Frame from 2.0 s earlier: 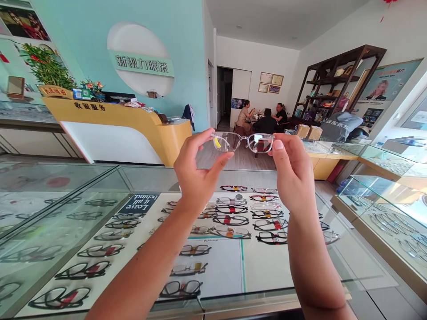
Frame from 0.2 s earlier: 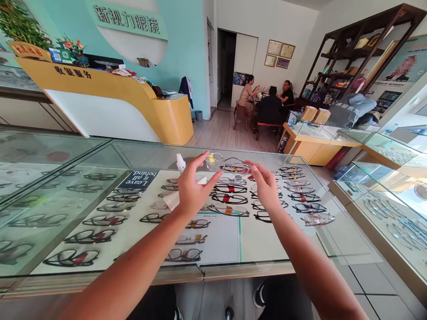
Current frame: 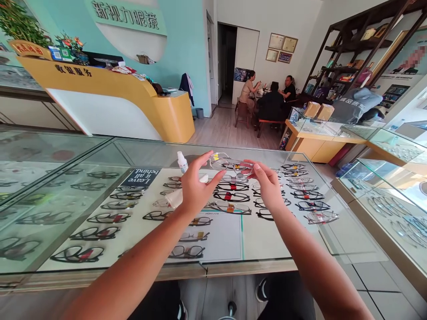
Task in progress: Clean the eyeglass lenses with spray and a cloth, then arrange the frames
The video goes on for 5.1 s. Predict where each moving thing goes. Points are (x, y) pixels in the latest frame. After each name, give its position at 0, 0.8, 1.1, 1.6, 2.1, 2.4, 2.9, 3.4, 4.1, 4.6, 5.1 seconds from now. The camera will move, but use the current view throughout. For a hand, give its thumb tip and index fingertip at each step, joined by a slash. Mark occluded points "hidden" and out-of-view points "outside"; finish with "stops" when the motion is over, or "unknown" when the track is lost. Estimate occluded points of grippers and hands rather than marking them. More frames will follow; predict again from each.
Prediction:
clear-framed eyeglasses: (232, 164) (231, 174) (232, 173) (237, 170) (228, 168) (226, 167) (236, 171) stops
left hand: (224, 172)/(211, 153) (232, 180)/(230, 163) (233, 182)/(231, 163) (229, 178)/(224, 170) (233, 175)/(230, 176) (226, 170)/(224, 173) (232, 168)/(231, 167) (231, 171)/(231, 171) (240, 164)/(235, 163) (234, 168)/(229, 169) (228, 173)/(224, 175)
right hand: (254, 163)/(242, 163) (242, 178)/(239, 179) (240, 177)/(239, 182) (241, 175)/(240, 179) (233, 182)/(228, 177) (249, 170)/(252, 177) (264, 166)/(267, 169) (266, 165)/(269, 171) (264, 167)/(265, 170) (248, 177)/(248, 180) (236, 184)/(237, 187)

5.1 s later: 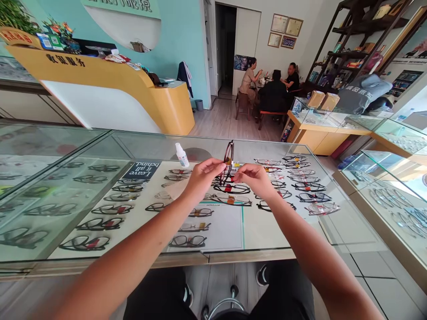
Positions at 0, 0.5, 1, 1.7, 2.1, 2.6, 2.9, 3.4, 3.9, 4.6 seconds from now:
black and red eyeglasses: (228, 163) (231, 164) (229, 163) (228, 159) (228, 163) (236, 167) (235, 167) (223, 161) (215, 158) (236, 167)
left hand: (227, 165)/(223, 166) (230, 166)/(227, 167) (226, 164)/(223, 165) (218, 161)/(214, 163) (224, 163)/(221, 165) (232, 172)/(229, 172) (234, 173)/(229, 172) (223, 162)/(218, 164) (213, 155)/(208, 158) (237, 177)/(232, 175)
right hand: (235, 175)/(236, 178) (232, 177)/(234, 176) (238, 172)/(242, 174) (265, 155)/(267, 159) (242, 170)/(247, 175) (233, 174)/(242, 174) (236, 173)/(245, 173) (240, 167)/(248, 170) (243, 161)/(249, 172) (252, 155)/(248, 169)

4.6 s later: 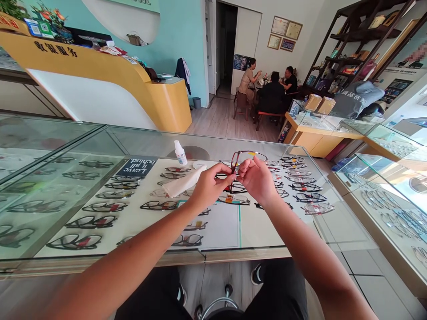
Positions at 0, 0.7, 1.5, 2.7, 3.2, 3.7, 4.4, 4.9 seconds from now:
black and red eyeglasses: (237, 166) (238, 167) (237, 167) (243, 165) (247, 163) (244, 165) (251, 160) (248, 159)
left hand: (237, 177)/(231, 174) (240, 179)/(233, 177) (240, 178)/(233, 176) (236, 176)/(233, 178) (238, 180)/(232, 180) (236, 181)/(231, 178) (182, 145)/(172, 138) (192, 150)/(190, 145)
right hand: (252, 155)/(248, 169) (251, 160)/(246, 172) (253, 156)/(250, 170) (244, 162)/(234, 173) (249, 160)/(240, 172) (245, 164)/(235, 174) (251, 157)/(238, 166) (249, 160)/(237, 168)

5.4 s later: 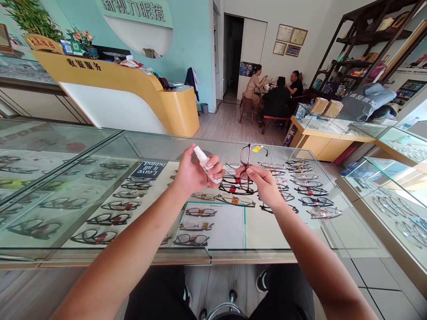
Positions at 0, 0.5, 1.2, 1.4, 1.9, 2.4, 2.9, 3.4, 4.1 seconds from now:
black and red eyeglasses: (247, 165) (237, 173) (247, 165) (246, 165) (247, 166) (246, 166) (247, 165) (246, 166) (238, 174)
small white spray bottle: (206, 164) (222, 173) (230, 183) (228, 176) (188, 152) stops
beige cleaning cloth: (195, 183) (195, 183) (195, 183) (195, 183) (195, 183) (195, 183) (195, 183) (198, 178) (222, 176)
left hand: (196, 138)/(206, 165) (226, 162)/(228, 174) (237, 173)/(237, 183) (231, 166)/(235, 176) (192, 146)/(194, 152) unknown
right hand: (247, 168)/(237, 177) (237, 175)/(232, 189) (247, 166)/(236, 171) (247, 166)/(236, 172) (248, 166)/(237, 172) (247, 167)/(237, 174) (248, 166)/(237, 173) (248, 166)/(237, 171) (238, 174)/(229, 185)

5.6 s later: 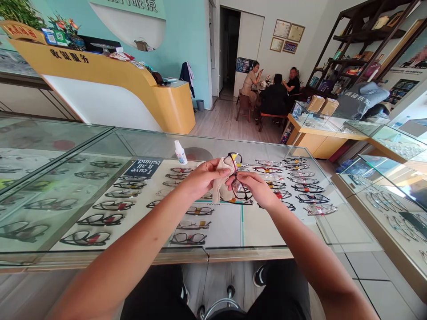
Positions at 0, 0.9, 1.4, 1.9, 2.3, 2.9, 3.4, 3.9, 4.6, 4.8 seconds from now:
beige cleaning cloth: (220, 179) (226, 178) (226, 177) (225, 179) (229, 176) (227, 177) (226, 181) (225, 179) (225, 180) (226, 176)
left hand: (233, 171)/(232, 171) (233, 171)/(232, 169) (237, 171)/(232, 167) (232, 165)/(226, 171) (232, 168)/(234, 165) (229, 164)/(231, 168) (226, 159)/(226, 168) (229, 162)/(227, 168) (225, 158)/(228, 168) (232, 166)/(234, 164)

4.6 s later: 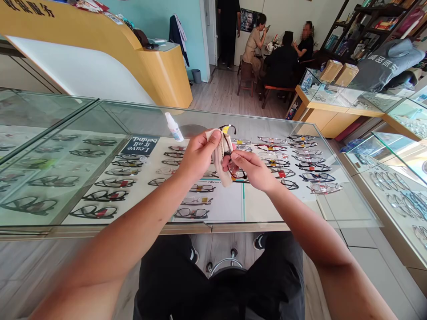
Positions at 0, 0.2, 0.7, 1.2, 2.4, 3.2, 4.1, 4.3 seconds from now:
black and red eyeglasses: (230, 149) (235, 149) (234, 149) (248, 138) (244, 139) (246, 137) stops
beige cleaning cloth: (222, 156) (223, 151) (221, 150) (227, 164) (228, 164) (233, 169) stops
left hand: (222, 131)/(226, 144) (230, 141)/(233, 140) (222, 130)/(234, 141) (231, 139)/(239, 146) (243, 151)/(245, 157) (247, 157)/(245, 150) (248, 161)/(244, 141) (244, 154)/(235, 140)
right hand: (231, 152)/(227, 170) (235, 149)/(229, 166) (232, 150)/(228, 165) (253, 136)/(239, 147) (243, 140)/(228, 146) (249, 140)/(231, 145) (251, 138)/(239, 150) (248, 140)/(235, 150)

